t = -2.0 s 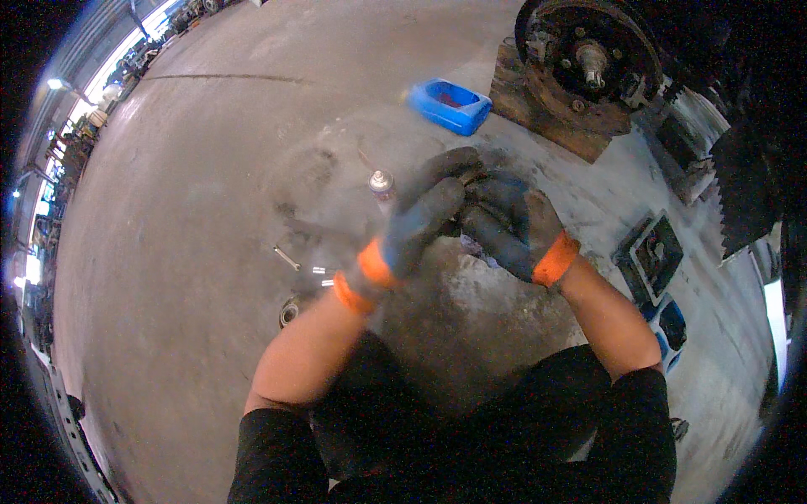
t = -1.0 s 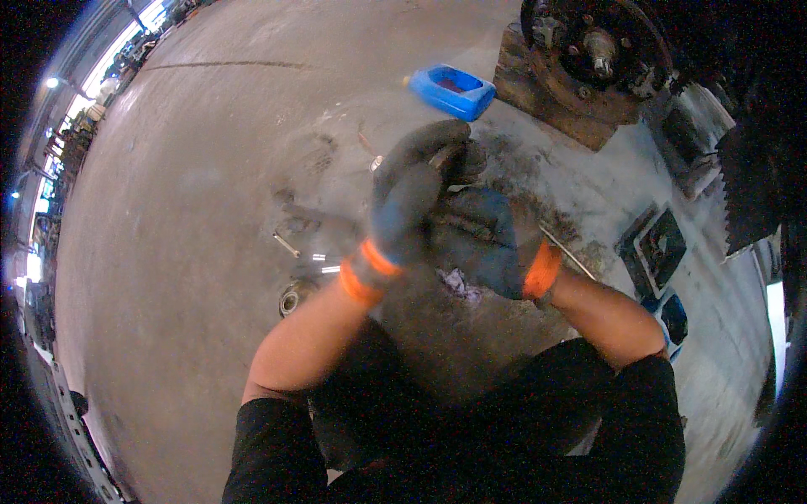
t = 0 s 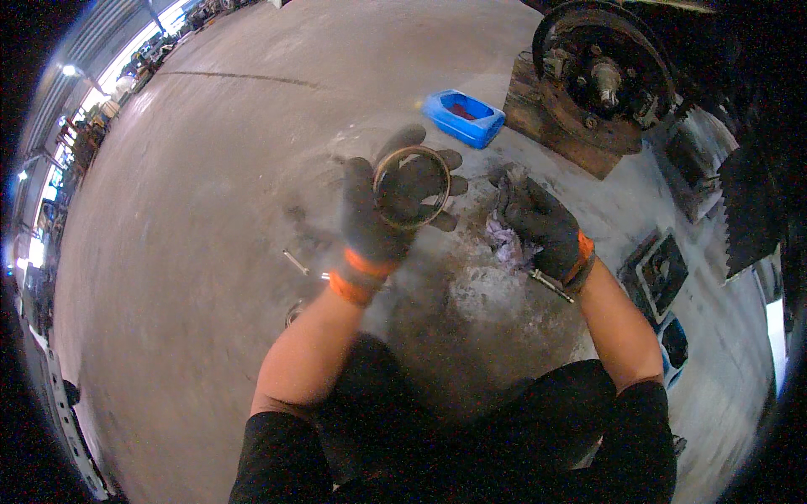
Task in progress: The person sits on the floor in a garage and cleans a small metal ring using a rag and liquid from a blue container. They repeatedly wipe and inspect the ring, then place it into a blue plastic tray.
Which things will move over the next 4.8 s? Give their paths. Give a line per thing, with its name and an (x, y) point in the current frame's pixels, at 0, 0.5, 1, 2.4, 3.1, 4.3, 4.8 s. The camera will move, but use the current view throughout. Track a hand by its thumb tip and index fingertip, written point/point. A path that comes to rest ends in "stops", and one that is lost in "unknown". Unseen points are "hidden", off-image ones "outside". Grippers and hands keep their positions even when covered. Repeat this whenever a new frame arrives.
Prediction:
small metal ring: (411, 186) (417, 162) (415, 167) (453, 243) (420, 209) (450, 223) (438, 224)
dirty purple rag: (508, 232) (503, 219) (508, 193) (453, 304) (485, 254) (470, 222) (470, 273)
left hand: (348, 158)/(423, 130) (368, 153)/(427, 116) (357, 148)/(418, 130) (458, 255)/(463, 198) (346, 171)/(410, 153) (437, 188)/(458, 170) (461, 214)/(472, 187)
right hand: (502, 223)/(494, 194) (510, 194)/(501, 178) (500, 199)/(503, 180) (449, 280)/(443, 244) (487, 243)/(469, 208) (491, 230)/(486, 205) (459, 285)/(453, 257)

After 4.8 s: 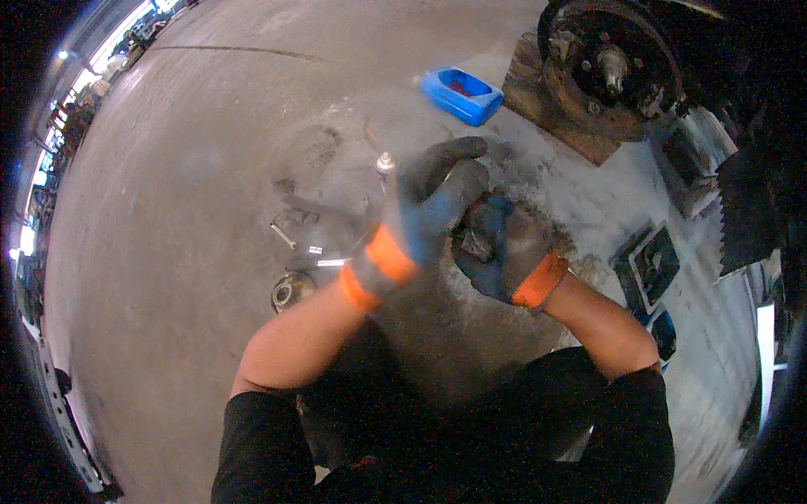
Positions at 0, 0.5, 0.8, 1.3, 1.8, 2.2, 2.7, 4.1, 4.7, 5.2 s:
small metal ring: (447, 175) (433, 169) (430, 176) (413, 172) (432, 169) (424, 180) (441, 196) (471, 209) (461, 201) (448, 203)
dirty purple rag: (474, 234) (514, 214) (508, 168) (461, 191) (486, 172) (460, 184) (483, 176) (507, 193) (529, 168) (509, 149)
left hand: (472, 166)/(481, 145) (408, 152)/(441, 111) (397, 156)/(432, 107) (354, 140)/(404, 116) (365, 130)/(423, 110) (384, 128)/(429, 131) (402, 135)/(458, 149) (478, 236)/(478, 145) (463, 194)/(466, 128) (467, 218)/(477, 200)
right hand: (461, 247)/(457, 217) (530, 191)/(492, 168) (519, 179)/(517, 143) (464, 220)/(453, 185) (488, 197)/(488, 163) (480, 230)/(456, 217) (492, 243)/(467, 232) (506, 208)/(490, 174) (556, 164)/(541, 136) (505, 180)/(506, 136)

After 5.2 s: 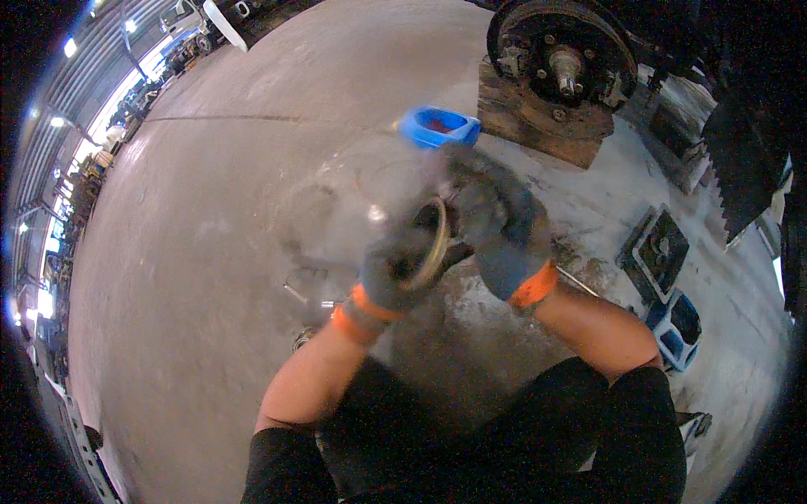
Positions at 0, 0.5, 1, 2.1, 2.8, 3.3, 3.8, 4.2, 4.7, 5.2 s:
small metal ring: (424, 242) hidden hidden (399, 233) (431, 246) (435, 247) (426, 251) (417, 241) (437, 250) (428, 247)
dirty purple rag: (454, 183) (440, 236) (441, 232) (477, 206) (475, 223) (471, 227) (477, 211) (485, 214) (477, 264) (476, 241)
left hand: (444, 252)/(449, 234) (428, 224)/(399, 236) (420, 227)/(396, 254) (347, 190)/(410, 178) (383, 203)/(430, 174) (411, 207)/(418, 181) (419, 223)/(441, 207) (422, 228)/(439, 215) (440, 265)/(455, 238) (429, 243)/(441, 213)
right hand: (455, 213)/(451, 171) (420, 309)/(396, 293) (429, 311)/(399, 305) (493, 201)/(484, 174) (455, 228)/(457, 205) (469, 215)/(467, 194) (507, 169)/(476, 169) (517, 172)/(475, 171) (466, 266)/(446, 236) (456, 240)/(453, 227)

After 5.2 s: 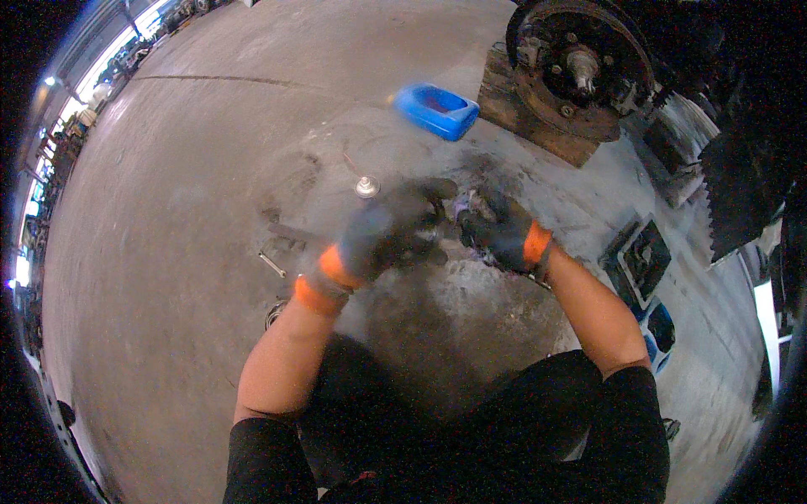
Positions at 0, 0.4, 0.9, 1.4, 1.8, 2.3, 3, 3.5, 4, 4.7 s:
small metal ring: (431, 227) (436, 227) hidden hidden hidden hidden hidden hidden hidden (365, 210)
dirty purple rag: (477, 224) (479, 230) hidden hidden hidden hidden hidden hidden hidden (446, 212)
left hand: (435, 223)/(446, 192) (447, 243)/(458, 195) (507, 231)/(503, 196) (347, 144)/(380, 154) (325, 158)/(359, 169) (415, 161)/(449, 187) (399, 171)/(435, 184) (394, 180)/(418, 172) (358, 168)/(390, 167) (324, 176)/(369, 158)
right hand: (457, 221)/(453, 207) (475, 210)/(464, 186) (363, 191)/(352, 173) (279, 227)/(272, 212) (288, 225)/(282, 212) (316, 214)/(311, 200) (377, 202)/(373, 188) (411, 203)/(407, 190) (419, 202)/(416, 189) (423, 204)/(426, 186)

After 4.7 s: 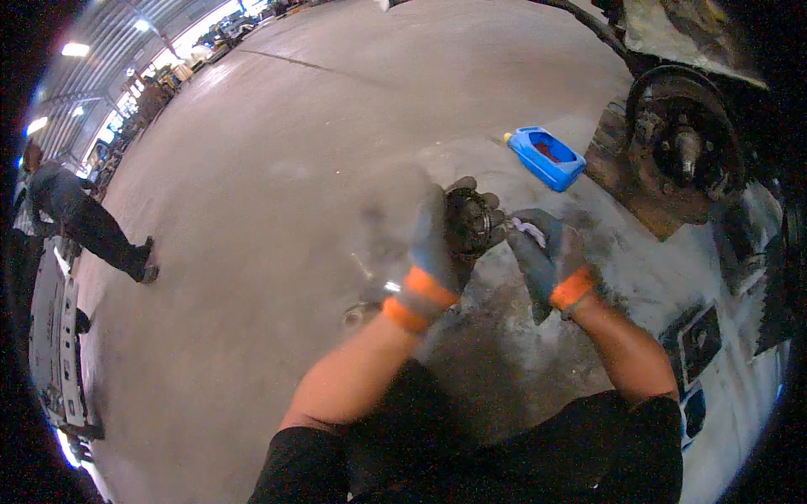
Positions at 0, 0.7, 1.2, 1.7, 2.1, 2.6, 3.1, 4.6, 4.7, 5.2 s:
small metal ring: (465, 223) (557, 221) (541, 226) (538, 224) (542, 236) (527, 233) (523, 220) (497, 233) (496, 236) (488, 239)
dirty purple rag: (530, 246) (584, 239) (570, 240) (552, 265) (556, 257) (550, 254) (552, 245) (531, 261) (527, 263) (518, 268)
left hand: (440, 184)/(480, 182) (554, 236)/(559, 211) (532, 208)/(535, 179) (535, 237)/(529, 184) (539, 259)/(533, 197) (521, 243)/(515, 187) (506, 216)/(510, 178) (474, 201)/(495, 177) (474, 205)/(496, 180) (499, 232)/(495, 183)
right hand: (514, 233)/(519, 219) (581, 261)/(583, 248) (557, 224)/(562, 208) (564, 200)/(557, 199) (548, 229)/(550, 222) (547, 218)/(546, 213) (535, 225)/(542, 211) (520, 215)/(523, 208) (517, 220)/(526, 211) (512, 221)/(512, 214)

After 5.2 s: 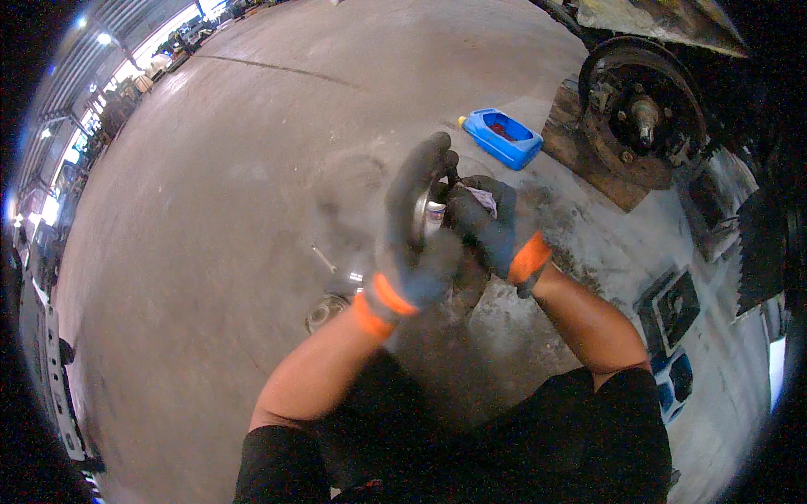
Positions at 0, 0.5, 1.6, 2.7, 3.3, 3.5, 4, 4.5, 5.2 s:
small metal ring: (430, 212) (411, 218) (432, 239) (405, 244) (399, 214) (401, 230) (404, 238) (408, 247) (432, 213)
dirty purple rag: (469, 242) (459, 270) (472, 222) (455, 281) (453, 270) (457, 268) (455, 256) (459, 259) (488, 247)
left hand: (441, 204)/(432, 153) (411, 211)/(402, 166) (411, 201)/(445, 173) (379, 182)/(416, 186) (400, 203)/(398, 153) (391, 215)/(404, 158) (416, 216)/(393, 166) (377, 228)/(413, 160) (413, 208)/(438, 147)
right hand: (458, 194)/(458, 188) (447, 205)/(433, 211) (458, 215)/(468, 201) (435, 237)/(425, 234) (429, 206)/(427, 205) (433, 213)/(431, 216) (444, 216)/(437, 203) (454, 223)/(450, 204) (476, 222)/(483, 203)

